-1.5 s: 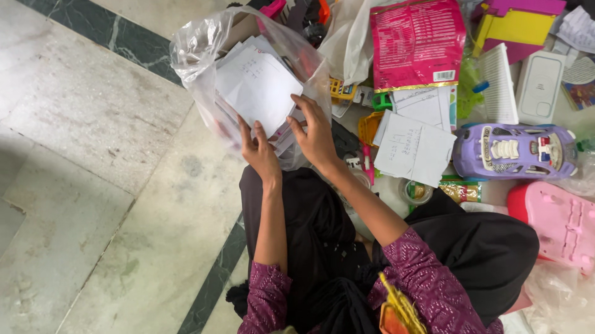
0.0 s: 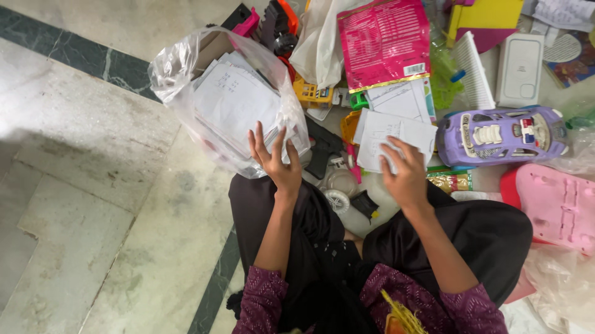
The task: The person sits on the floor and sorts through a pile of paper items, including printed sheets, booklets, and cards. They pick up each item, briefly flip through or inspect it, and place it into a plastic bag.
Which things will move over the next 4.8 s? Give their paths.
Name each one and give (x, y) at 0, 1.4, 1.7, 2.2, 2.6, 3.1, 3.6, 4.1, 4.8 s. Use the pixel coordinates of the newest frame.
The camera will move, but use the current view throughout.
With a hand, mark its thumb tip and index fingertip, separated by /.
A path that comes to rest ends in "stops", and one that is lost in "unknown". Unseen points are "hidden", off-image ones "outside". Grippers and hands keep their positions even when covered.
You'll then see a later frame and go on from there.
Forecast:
white paper with large handwriting: (396, 142) (402, 146) (404, 149) (401, 150) (400, 144) (404, 141) (388, 137) (373, 138) (381, 127)
left hand: (288, 142)/(285, 129) (369, 165)/(365, 150) (367, 165)/(366, 151) (371, 164)/(364, 149) (369, 166)/(359, 146) (368, 158)/(368, 158) (370, 156)/(367, 149) (367, 164)/(370, 165) (370, 162)/(367, 157)
right hand: (382, 159)/(382, 146) (428, 157)/(437, 147) (429, 156)/(442, 145) (431, 151)/(436, 144) (432, 148)/(440, 145) (442, 144)/(446, 139) (422, 152)/(432, 135) (420, 151)/(419, 143) (421, 149)/(420, 141)

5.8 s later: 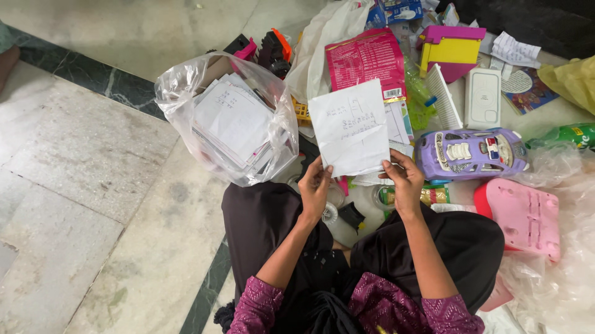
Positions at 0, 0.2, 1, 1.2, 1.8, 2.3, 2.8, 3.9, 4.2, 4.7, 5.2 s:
white paper with large handwriting: (350, 128) (340, 122) (255, 113) (239, 113) (229, 116) stops
small creased printed leaflet: (383, 164) (383, 164) (383, 164) (383, 164) (383, 164) (383, 164) (383, 164) (375, 173) stops
left hand: (331, 168)/(325, 153) (319, 166)/(312, 151) (245, 157)/(234, 146) (233, 157)/(223, 148) (254, 151)/(240, 137) (265, 153)/(257, 140) (323, 173)/(325, 160) (356, 188)/(349, 177) (362, 189)/(353, 180) (357, 186)/(356, 183) (355, 185)/(353, 180)
right hand: (386, 162)/(388, 151) (379, 155)/(381, 143) (298, 131)/(300, 116) (279, 131)/(280, 116) (262, 153)/(256, 132) (330, 169)/(324, 159) (416, 162)/(417, 155) (398, 162)/(402, 153) (393, 166)/(396, 155) (392, 167)/(395, 157) (402, 164)/(405, 154)

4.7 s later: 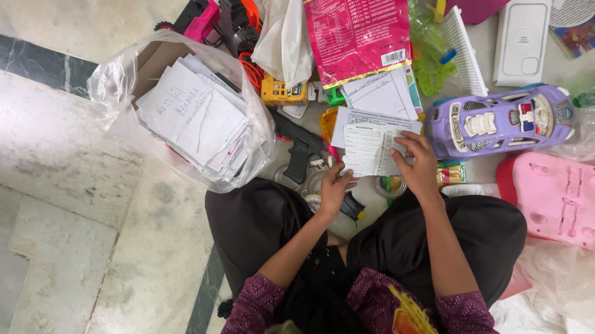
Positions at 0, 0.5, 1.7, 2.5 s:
small creased printed leaflet: (372, 149) (375, 151) (305, 141) (196, 131)
left hand: (350, 171)/(351, 164) (349, 169)/(348, 161) (286, 169)/(278, 152) (208, 157)/(186, 145)
right hand: (391, 151)/(394, 139) (404, 145)/(408, 133) (351, 160)/(351, 149) (238, 149)/(234, 132)

